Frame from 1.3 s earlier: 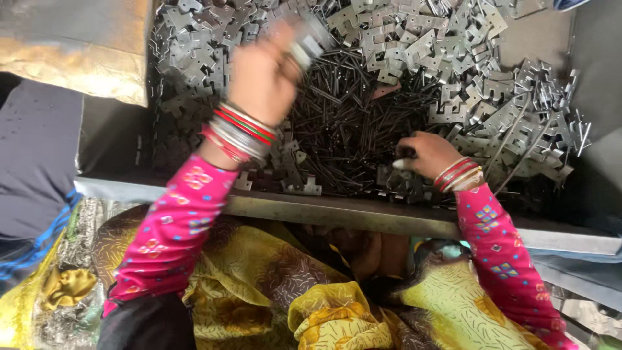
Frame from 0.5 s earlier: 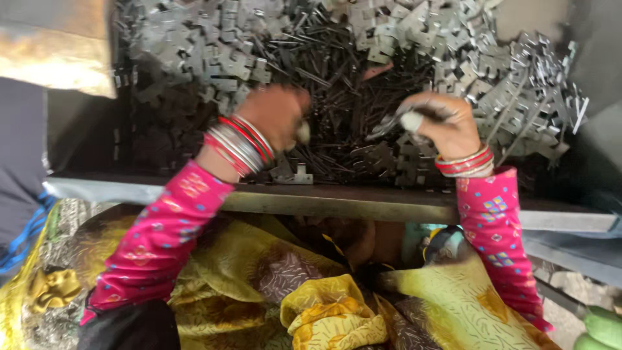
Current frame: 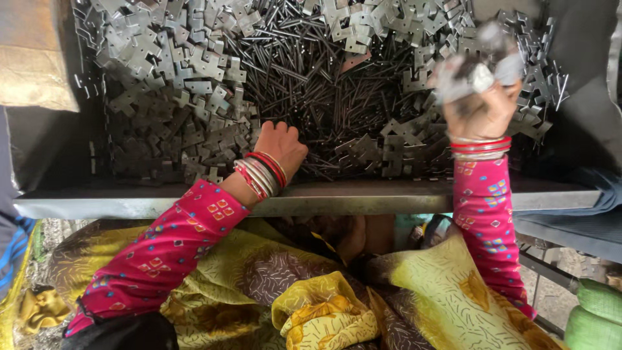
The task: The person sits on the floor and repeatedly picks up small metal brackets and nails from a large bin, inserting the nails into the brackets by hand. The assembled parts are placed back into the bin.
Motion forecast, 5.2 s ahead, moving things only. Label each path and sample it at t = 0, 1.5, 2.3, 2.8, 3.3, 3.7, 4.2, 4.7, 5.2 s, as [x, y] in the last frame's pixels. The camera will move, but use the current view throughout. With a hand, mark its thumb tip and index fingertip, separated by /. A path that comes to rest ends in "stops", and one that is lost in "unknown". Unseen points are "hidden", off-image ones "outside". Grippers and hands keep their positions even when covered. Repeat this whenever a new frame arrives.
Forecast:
metal bracket with rolled knuckles: [468, 80] [388, 127] [317, 125] hidden hidden hidden hidden hidden hidden
metal bracket with rolled knuckles: hidden hidden hidden [345, 143] [428, 103] [343, 151] [381, 116] [372, 119] [312, 119]
notched metal bracket: hidden hidden hidden hidden hidden hidden [282, 98] [289, 92] [319, 96]
left hand: [292, 157]/[292, 156] [307, 108]/[312, 86] [311, 100]/[326, 93] outside [250, 120]/[242, 106] [264, 131]/[269, 123] [263, 87]/[268, 72] [291, 89]/[293, 72] [303, 115]/[309, 97]
right hand: [472, 67]/[480, 44] [386, 94]/[376, 81] [347, 139]/[349, 116] [347, 144]/[353, 136] [454, 76]/[432, 81] [343, 161]/[339, 148] [362, 120]/[360, 119] [368, 104]/[351, 98] [350, 150]/[359, 132]

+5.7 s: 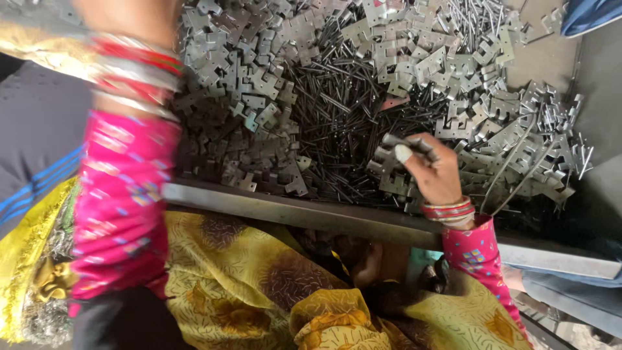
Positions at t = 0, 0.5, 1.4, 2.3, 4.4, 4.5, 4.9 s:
metal bracket with rolled knuckles: [398, 153] [413, 157] [404, 140] [388, 158] hidden hidden hidden
metal bracket with rolled knuckles: hidden hidden hidden hidden [474, 128] [495, 129] [443, 129]
right hand: [400, 151]/[402, 149] [437, 138]/[429, 136] [437, 148]/[433, 137] [382, 164]/[387, 156] [458, 135]/[460, 121] [508, 143]/[499, 125] [426, 131]/[428, 120]

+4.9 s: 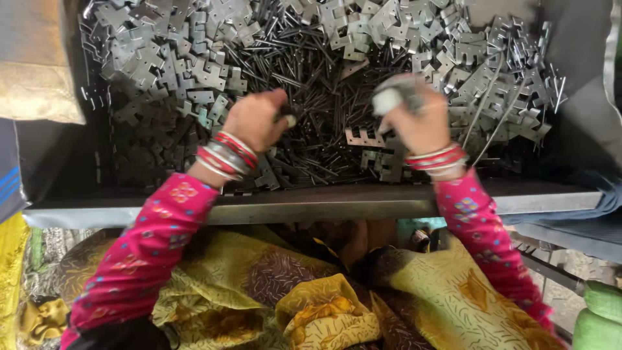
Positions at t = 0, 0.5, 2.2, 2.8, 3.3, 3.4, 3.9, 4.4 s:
metal bracket with rolled knuckles: [400, 97] [355, 104] hidden hidden hidden hidden hidden hidden
metal bracket with rolled knuckles: hidden hidden [358, 131] [416, 97] [353, 127] [362, 105] [383, 85] [336, 101]
notched metal bracket: hidden hidden hidden hidden [284, 134] [275, 120] [271, 104] [318, 121]
left hand: [290, 121]/[277, 109] [274, 87]/[273, 83] unknown
right hand: [383, 102]/[384, 89] [354, 113]/[355, 103] [366, 129]/[360, 123] [410, 98]/[404, 90] [349, 132]/[352, 119] [350, 122]/[355, 110] [367, 96]/[372, 87] [335, 112]/[324, 105]

